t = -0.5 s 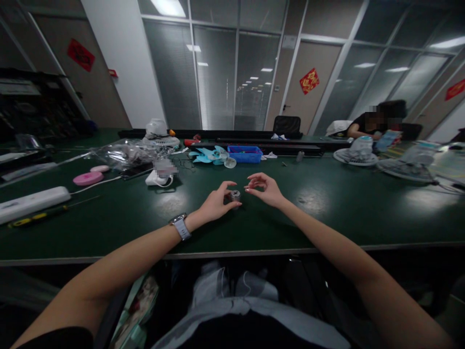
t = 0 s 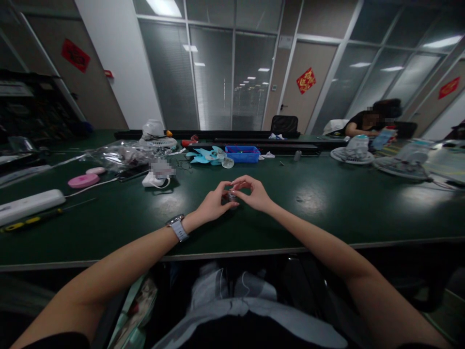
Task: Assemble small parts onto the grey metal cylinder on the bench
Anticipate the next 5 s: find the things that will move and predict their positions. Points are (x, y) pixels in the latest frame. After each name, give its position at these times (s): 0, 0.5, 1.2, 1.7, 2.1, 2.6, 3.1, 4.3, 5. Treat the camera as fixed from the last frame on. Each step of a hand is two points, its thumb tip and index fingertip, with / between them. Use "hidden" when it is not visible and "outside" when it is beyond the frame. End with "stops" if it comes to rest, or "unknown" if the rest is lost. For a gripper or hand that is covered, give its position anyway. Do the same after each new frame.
right hand: (233, 192)/(233, 184) (232, 194)/(232, 184) (244, 208)/(238, 193) (236, 191)/(238, 175) (234, 193)/(235, 179) (235, 192)/(235, 180) (235, 191)/(237, 181) (236, 191)/(238, 175) (232, 193)/(232, 178)

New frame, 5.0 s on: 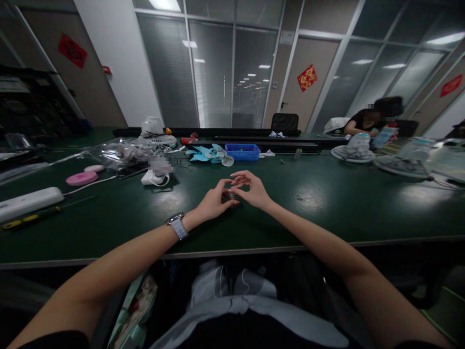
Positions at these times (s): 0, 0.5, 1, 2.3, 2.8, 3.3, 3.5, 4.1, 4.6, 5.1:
right hand: (232, 191)/(232, 176) (233, 192)/(232, 175) (249, 201)/(244, 181) (233, 192)/(235, 174) (245, 193)/(245, 173) (249, 206)/(241, 192) (246, 200)/(241, 186) (234, 192)/(232, 182) stops

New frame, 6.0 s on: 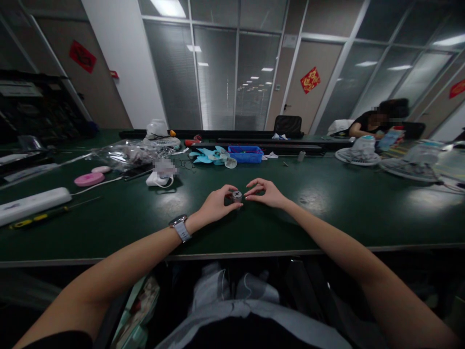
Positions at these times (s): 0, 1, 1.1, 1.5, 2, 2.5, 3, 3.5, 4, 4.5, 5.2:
right hand: (248, 200)/(247, 188) (236, 195)/(237, 184) (236, 195)/(237, 184) (244, 191)/(244, 178) (251, 207)/(242, 194) (238, 192)/(236, 180) (236, 195)/(236, 182) (236, 193)/(236, 181) (253, 204)/(245, 192) (250, 201)/(244, 187) (237, 193)/(237, 181)

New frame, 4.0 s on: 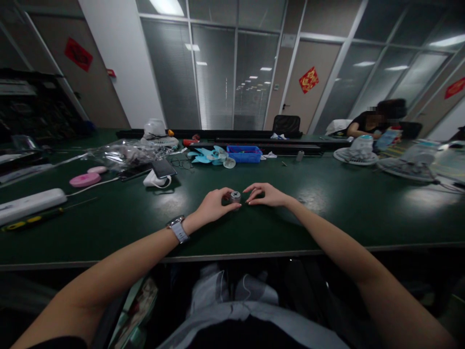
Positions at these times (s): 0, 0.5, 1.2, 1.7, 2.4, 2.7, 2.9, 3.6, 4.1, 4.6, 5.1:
right hand: (252, 205)/(244, 192) (249, 201)/(242, 187) (236, 194)/(235, 182) (235, 198)/(234, 184) (235, 197)/(234, 193) (235, 195)/(236, 193) (238, 189)/(237, 189) (246, 207)/(240, 193) (236, 194)/(234, 181) stops

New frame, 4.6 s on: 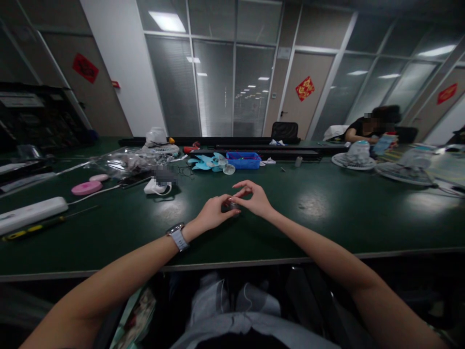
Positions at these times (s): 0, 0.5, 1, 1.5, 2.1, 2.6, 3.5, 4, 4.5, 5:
right hand: (232, 200)/(234, 187) (233, 203)/(232, 186) (244, 202)/(243, 187) (248, 212)/(242, 196) (236, 199)/(235, 186) (233, 200)/(235, 188) (236, 201)/(235, 189) (248, 209)/(253, 203) (247, 207)/(255, 201) (236, 201)/(244, 199)

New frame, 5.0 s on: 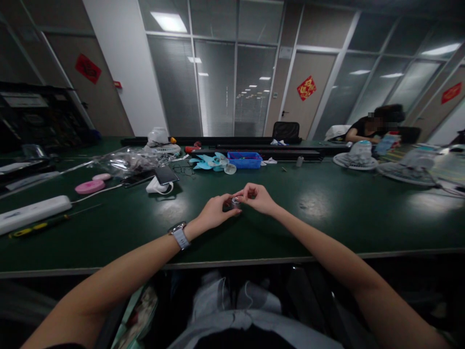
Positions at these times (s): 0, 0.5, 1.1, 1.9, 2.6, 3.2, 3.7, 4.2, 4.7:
right hand: (237, 200)/(245, 198) (237, 198)/(243, 194) (238, 198)/(237, 190) (237, 197)/(239, 189) (250, 213)/(243, 200) (236, 198)/(245, 191) (235, 200)/(245, 195) (235, 200)/(242, 197) (235, 200)/(241, 197)

